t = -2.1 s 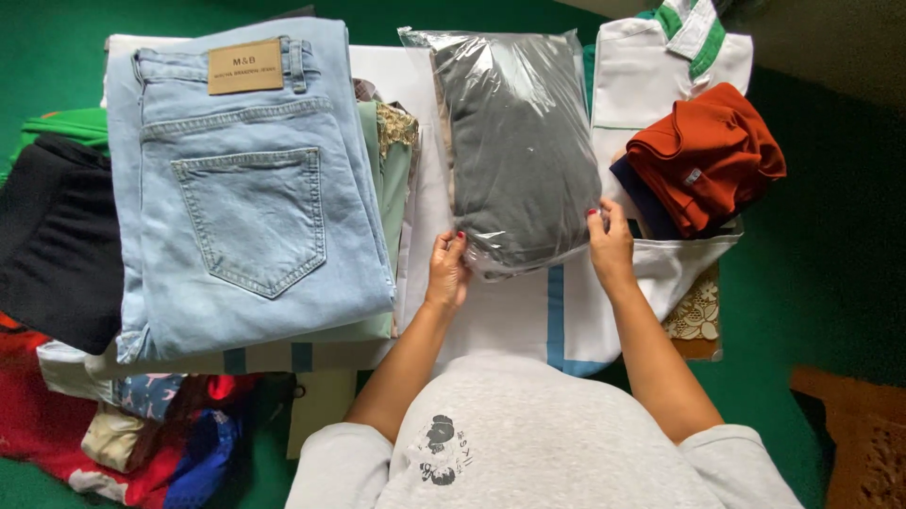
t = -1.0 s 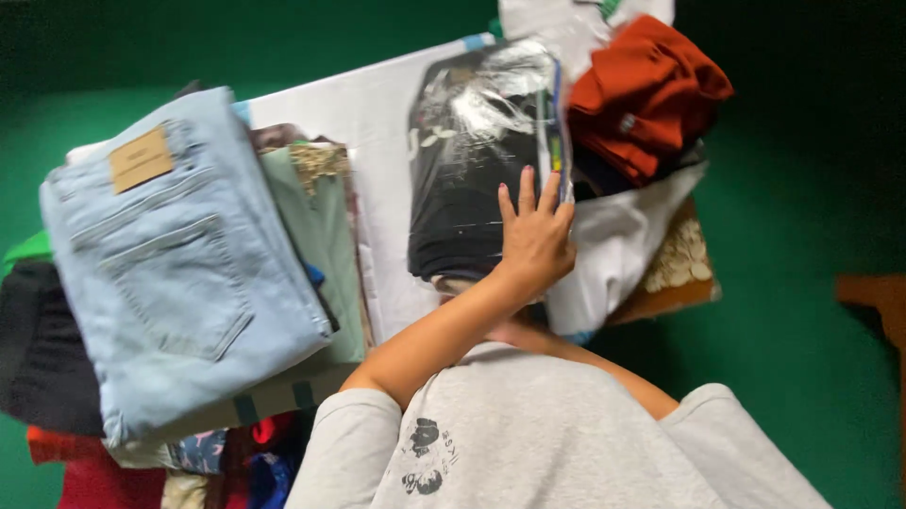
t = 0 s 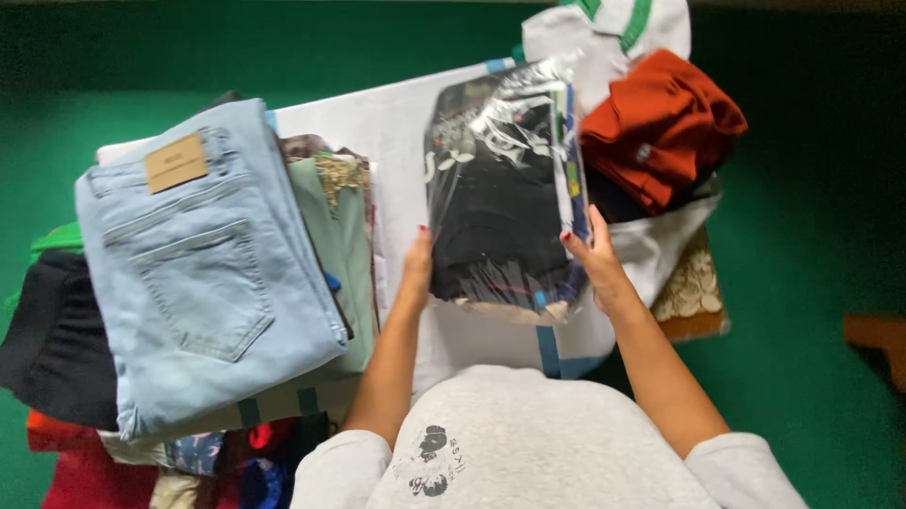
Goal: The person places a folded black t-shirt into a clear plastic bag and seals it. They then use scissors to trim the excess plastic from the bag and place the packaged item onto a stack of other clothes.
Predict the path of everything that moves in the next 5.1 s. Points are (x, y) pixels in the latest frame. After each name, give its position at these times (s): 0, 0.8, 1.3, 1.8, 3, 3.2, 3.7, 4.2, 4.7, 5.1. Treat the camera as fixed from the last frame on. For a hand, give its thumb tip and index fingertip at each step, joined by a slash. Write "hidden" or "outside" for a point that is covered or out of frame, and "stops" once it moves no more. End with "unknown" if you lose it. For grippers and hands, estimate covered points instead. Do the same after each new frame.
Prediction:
clear plastic bag of folded shirts: (504, 195) (436, 217) (433, 219) (425, 206) (475, 207) (477, 213) (485, 219) (494, 220) (492, 221) (485, 220)
left hand: (427, 243)/(430, 232) (423, 266)/(377, 249) (452, 274)/(403, 240) (440, 228)/(413, 195) (533, 279)/(543, 249) (553, 310)/(567, 282) (560, 319)/(571, 297) stops
right hand: (559, 229)/(591, 207) (466, 198)/(484, 155) (388, 197)/(389, 151) (430, 186)/(431, 147) (699, 282)/(705, 269) (721, 333)/(730, 323) (649, 360)/(658, 350) (641, 358)/(645, 347) (626, 349)/(630, 346) (630, 348)/(636, 346)

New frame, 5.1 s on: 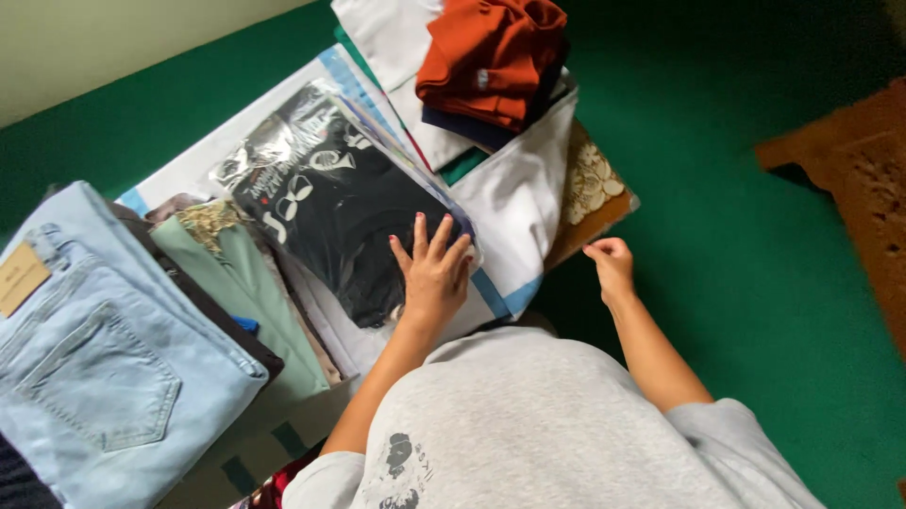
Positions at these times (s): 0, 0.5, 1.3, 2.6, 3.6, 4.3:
clear plastic bag of folded shirts: (344, 202) (343, 208) (338, 205) (335, 196) (351, 180) (352, 183)
left hand: (469, 260)/(469, 237) (467, 265)/(466, 239) (462, 265)/(461, 241) (509, 254)/(507, 215) (483, 243)/(490, 221) (495, 231)/(488, 217)
right hand: (586, 248)/(593, 243) (598, 249)/(600, 246) (594, 247)/(606, 241) (515, 188)/(529, 164) (493, 221)/(482, 207) (498, 188)/(492, 174)

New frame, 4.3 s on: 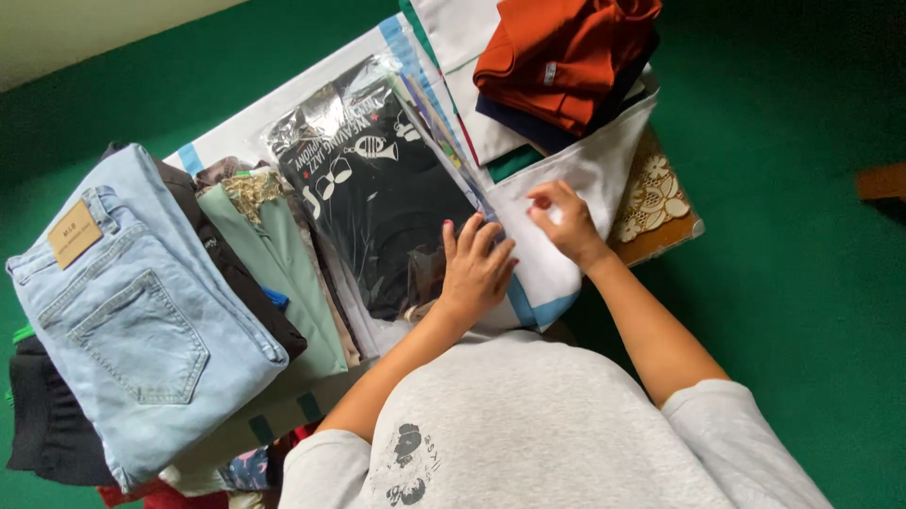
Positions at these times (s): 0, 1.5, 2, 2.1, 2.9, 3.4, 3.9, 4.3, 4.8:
clear plastic bag of folded shirts: (382, 189) (385, 192) (381, 191) (381, 190) (397, 182) stops
left hand: (517, 258)/(513, 242) (508, 239)/(497, 203) (514, 239)/(500, 198) (516, 236)/(493, 192) (524, 274)/(522, 260) stops
right hand: (529, 212)/(526, 196) (540, 215)/(539, 212) (521, 227)/(522, 227) (524, 223)/(524, 224) (523, 232)/(526, 231) (523, 229)/(523, 228) (518, 230)/(517, 229) (513, 232)/(516, 227) (510, 234)/(515, 208)

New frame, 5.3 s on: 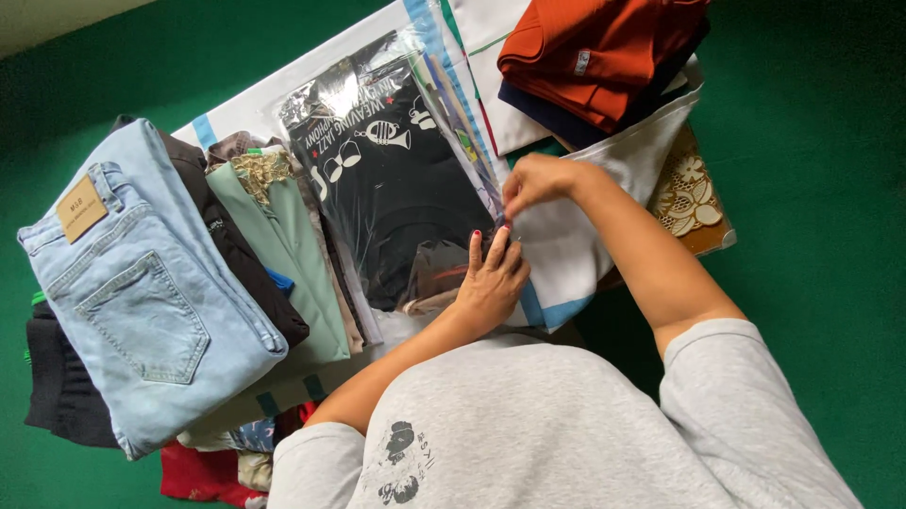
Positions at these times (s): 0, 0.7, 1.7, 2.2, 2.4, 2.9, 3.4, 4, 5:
clear plastic bag of folded shirts: (394, 174) (400, 172) (404, 167) (439, 171) (441, 173) (447, 212) (464, 179) (442, 228) (474, 193)
left hand: (517, 277)/(519, 265) (525, 242)/(519, 232) (501, 220)/(498, 190) (348, 179)/(337, 185) (347, 182)/(333, 188) (325, 200)/(330, 195) (349, 171)/(347, 144) (395, 191)/(381, 169) (363, 235)/(328, 209)
right hand: (509, 221)/(511, 212) (519, 269)/(525, 227) (520, 246)/(542, 213) (451, 116)/(461, 124) (444, 128)/(453, 138) (436, 204)/(456, 194) (495, 277)/(488, 274) (459, 224)/(452, 195) (425, 258)/(410, 211)

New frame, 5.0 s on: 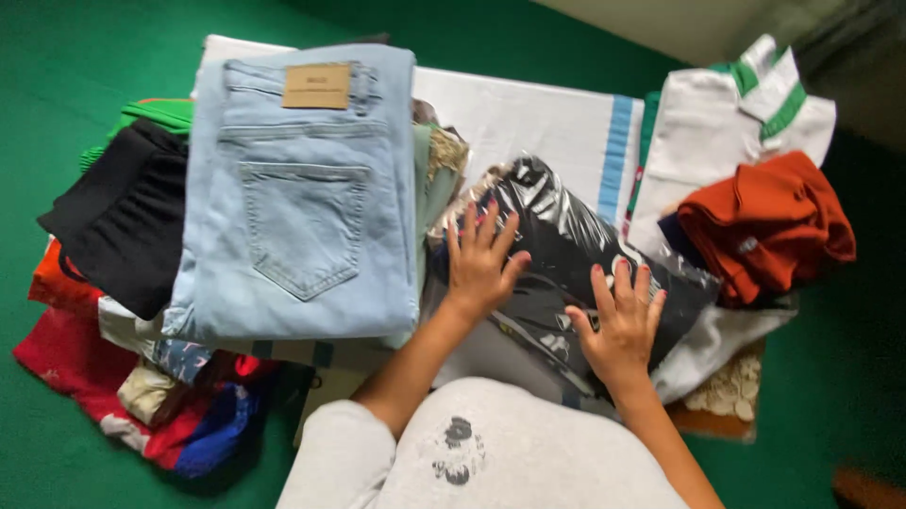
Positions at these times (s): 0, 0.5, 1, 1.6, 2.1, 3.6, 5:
clear plastic bag of folded shirts: (569, 276) (585, 272) (659, 284) (659, 284) (659, 284) (659, 284) (623, 215)
black-handled scissors: hidden hidden hidden hidden (441, 407) (663, 401) (547, 380)
left hand: (530, 258)/(519, 218) (430, 423)/(445, 424) (347, 369)/(336, 356) (326, 371)/(319, 371) (437, 415)/(444, 392) (533, 303)/(497, 253) (515, 354)/(517, 353)
right hand: (563, 310)/(589, 268) (549, 301)/(556, 275) unknown

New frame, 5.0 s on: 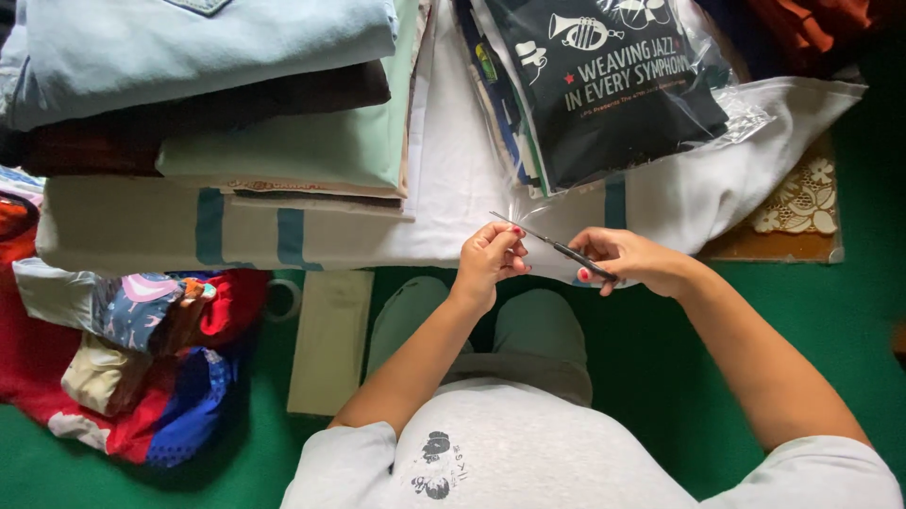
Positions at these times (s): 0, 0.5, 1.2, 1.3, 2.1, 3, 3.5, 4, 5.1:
clear plastic bag of folded shirts: (602, 71) (590, 75) (595, 79) (596, 80) (614, 23) (591, 18) (583, 25) (578, 24) (573, 20)
black-handled scissors: (561, 249) (558, 254) (551, 250) (549, 250) (787, 166) (810, 161) (698, 220) (724, 190) (714, 215)
left hand: (517, 231)/(520, 233) (514, 236)/(518, 238) (515, 241)/(518, 242) (515, 242)/(519, 243) (449, 344)/(434, 346) (745, 139)/(730, 150) (743, 160)/(725, 168) (727, 162)/(718, 174) (742, 179)/(738, 185)
right hand: (576, 272)/(571, 258) (572, 277)/(568, 261) (564, 282)/(567, 265) (562, 282)/(564, 265) (748, 195)/(763, 176) (770, 168)/(796, 172) (686, 243)/(698, 241) (709, 195)/(715, 205) (694, 238)/(727, 226)

